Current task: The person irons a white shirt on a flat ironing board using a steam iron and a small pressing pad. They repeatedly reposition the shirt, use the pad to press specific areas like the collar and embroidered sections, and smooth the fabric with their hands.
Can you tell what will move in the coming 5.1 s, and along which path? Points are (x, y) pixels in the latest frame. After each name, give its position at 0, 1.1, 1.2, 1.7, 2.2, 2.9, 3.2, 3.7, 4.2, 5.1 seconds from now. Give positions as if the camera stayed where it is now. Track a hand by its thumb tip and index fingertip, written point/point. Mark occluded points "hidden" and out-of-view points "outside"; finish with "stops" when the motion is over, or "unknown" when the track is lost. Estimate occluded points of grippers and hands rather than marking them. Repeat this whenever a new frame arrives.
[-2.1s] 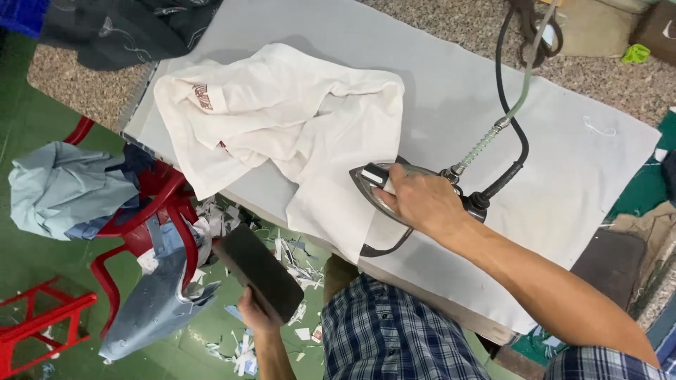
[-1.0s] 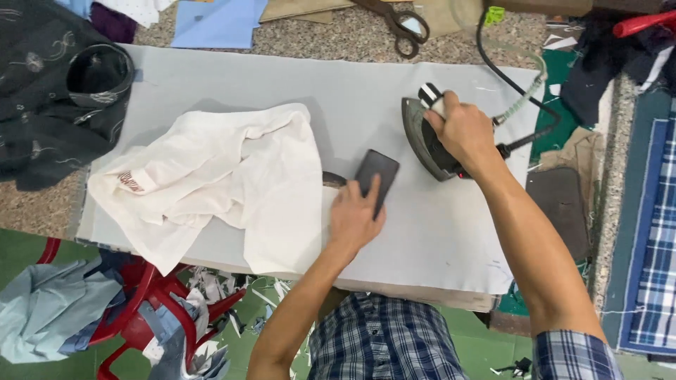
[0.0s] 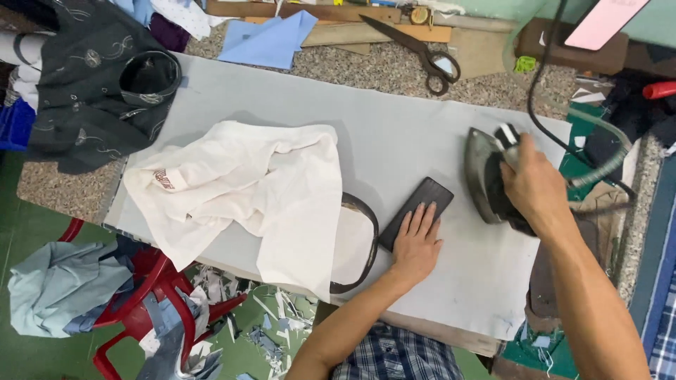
white embroidered shirt: (248, 190) (248, 198) (248, 202) (210, 182) (172, 163) (158, 152) outside (66, 193) (74, 199) (137, 47)
steam iron: (505, 182) (505, 224) (505, 224) (505, 224) (505, 224) (525, 200) (557, 195) stops
black rectangular pressing block: (416, 215) (461, 144) stops
oval pressing pad with white top and dark rim: (343, 241) (341, 235) (344, 236) (316, 243) (354, 114) (352, 81) stops
left hand: (443, 241)/(439, 217) (209, 155)/(187, 153) (192, 160)/(171, 155) unknown
right hand: (504, 165)/(520, 143) (365, 245)/(370, 247) (364, 247)/(369, 250) (346, 257)/(358, 250) (383, 138)/(390, 131) (546, 196)/(550, 180) (361, 167)/(375, 142) (264, 192)/(278, 154) (241, 232)/(250, 222) (381, 116)/(371, 116)

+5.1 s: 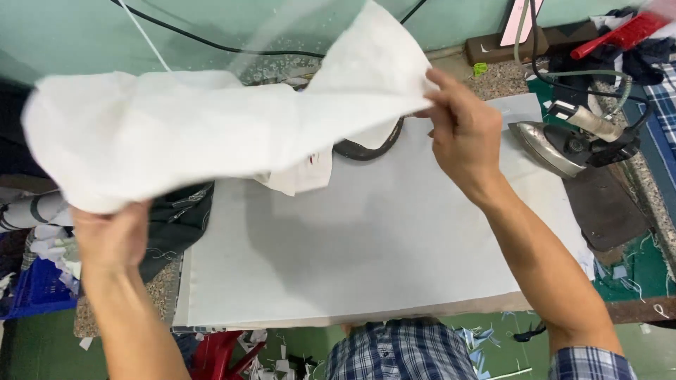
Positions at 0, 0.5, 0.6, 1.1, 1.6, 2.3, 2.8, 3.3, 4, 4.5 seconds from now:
white embroidered shirt: (238, 127) (289, 198) (286, 202) (289, 191) (286, 198) (285, 186) (289, 193) stops
steam iron: (570, 142) (570, 142) (570, 142) (570, 142) (570, 142) (570, 142) (570, 142) (571, 149) (454, 232) (402, 250)
left hand: (146, 191)/(113, 153) (249, 277)/(249, 264) (243, 284)/(240, 267) (307, 284)/(295, 264) (327, 277)/(316, 255) (372, 232)/(359, 209) (369, 233)/(358, 210) (368, 230)/(358, 208) (412, 286)/(398, 259) (323, 311)/(312, 307)
right hand: (431, 104)/(426, 105) (408, 273)/(400, 266) (403, 281)/(396, 272) (392, 275)/(388, 255) (366, 266)/(367, 242) (376, 230)/(377, 209) (514, 161)/(522, 138) (573, 141)/(585, 137) (444, 231)/(453, 212) (396, 263)/(397, 240)

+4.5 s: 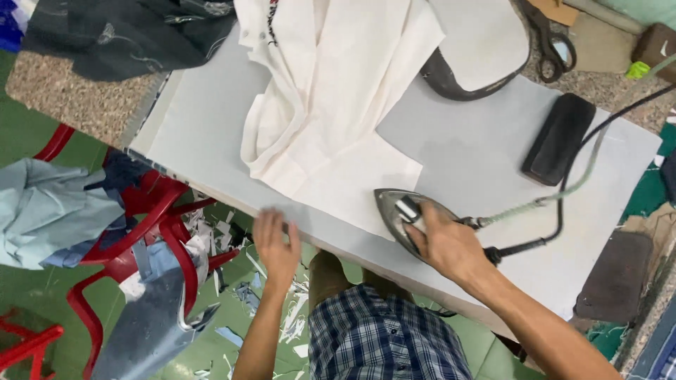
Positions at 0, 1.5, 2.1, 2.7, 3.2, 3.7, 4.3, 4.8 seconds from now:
steam iron: (425, 224) (409, 238) (505, 269) (516, 268) (515, 269) (409, 206) (398, 210) (392, 210)
black rectangular pressing block: (558, 139) (558, 139) (558, 139) (499, 167) (385, 200) (342, 185) (344, 179) (328, 195)
left hand: (298, 224)/(288, 214) (353, 203)/(345, 171) (468, 200)/(470, 162) (490, 197)/(493, 165) (381, 223)/(388, 198) (347, 202)/(356, 178) (353, 200)/(359, 173) (335, 213)/(341, 189)
right hand: (408, 232)/(421, 208) (381, 248)/(397, 239) (506, 250)/(524, 257) (501, 288)/(545, 272) (518, 254)/(523, 253) (409, 183)/(431, 187) (398, 183)/(410, 202) (380, 190)/(399, 195)

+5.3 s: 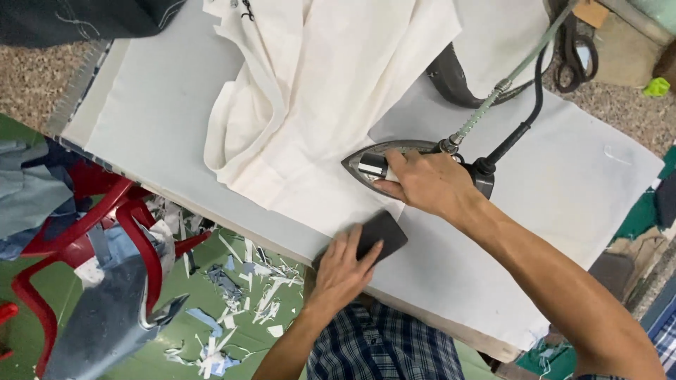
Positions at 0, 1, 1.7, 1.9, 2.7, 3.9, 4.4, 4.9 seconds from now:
steam iron: (410, 171) (412, 163) (428, 169) (436, 177) (501, 226) (455, 273) (450, 268) (401, 238)
black rectangular pressing block: (364, 244) (381, 252) (387, 253) (390, 256) (435, 172) (480, 143) stops
left hand: (372, 262)/(381, 240) (345, 218)/(303, 188) (397, 277)/(400, 242) (390, 271)/(398, 245) (412, 190)/(435, 166) (365, 256)/(383, 219) (359, 267)/(380, 233) (400, 135)/(409, 132)
right hand: (379, 183)/(396, 162) (383, 178)/(399, 162) (397, 174)/(414, 158) (409, 180)/(425, 165) (503, 263)/(521, 243) (426, 290)/(474, 285) (444, 282)/(474, 273) (400, 213)/(422, 212)

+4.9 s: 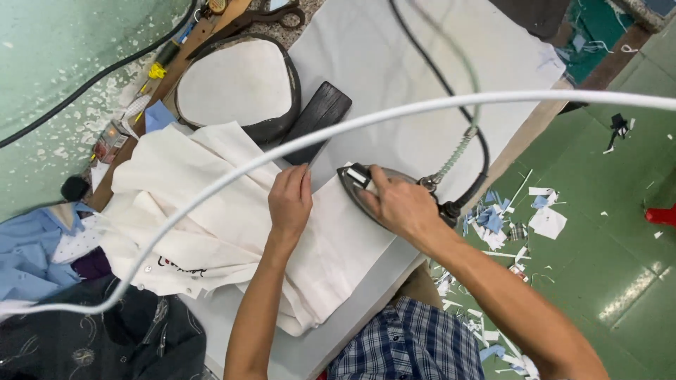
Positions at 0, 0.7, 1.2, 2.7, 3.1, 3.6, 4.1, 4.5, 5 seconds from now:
steam iron: (389, 197) (403, 213) (401, 209) (433, 237) (444, 242) (438, 143) (423, 97) (412, 117) (372, 207)
black rectangular pressing block: (315, 125) (315, 125) (315, 125) (315, 125) (315, 125) (314, 121) (329, 162) (351, 265) (360, 303)
left hand: (308, 174)/(308, 166) (352, 173)/(322, 121) (350, 171)/(323, 121) (347, 171)/(322, 120) (348, 170)/(322, 120) (344, 124)/(325, 99) (359, 158)/(333, 142) (373, 241)/(350, 240) (379, 267)/(359, 274)
right hand: (364, 197)/(372, 173) (379, 214)/(395, 208) (375, 207)/(396, 204) (408, 231)/(433, 230) (421, 238)/(444, 230) (416, 138)/(440, 121) (452, 122)/(431, 81) (398, 132)/(387, 107) (373, 238)/(369, 214)

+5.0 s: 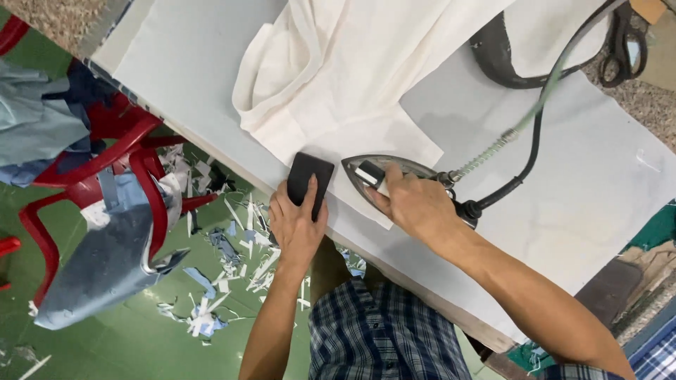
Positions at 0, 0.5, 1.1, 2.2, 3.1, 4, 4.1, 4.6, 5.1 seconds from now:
white embroidered shirt: (349, 74) (349, 74) (349, 74) (360, 27) (14, 34) (112, 61) (56, 24) (104, 132) (353, 106)
steam iron: (401, 188) (442, 229) (589, 276) (578, 279) stops
black rectangular pressing block: (305, 190) (309, 194) (532, 162) hidden (584, 146) stops
oval pressing pad with white top and dark rim: (544, 34) (544, 34) (544, 34) (528, 142) (386, 160) (394, 161) stops
left hand: (322, 196)/(314, 176) (325, 204)/(321, 181) (533, 195)/(545, 161) (256, 126)/(247, 117) unknown
right hand: (371, 193)/(395, 186) (417, 237)/(439, 234) (593, 251)/(634, 247) (552, 174)/(573, 200) (450, 204)/(457, 204) (317, 132)/(327, 116) (337, 108)/(344, 98) (297, 346)/(310, 330) (438, 208)/(433, 208)

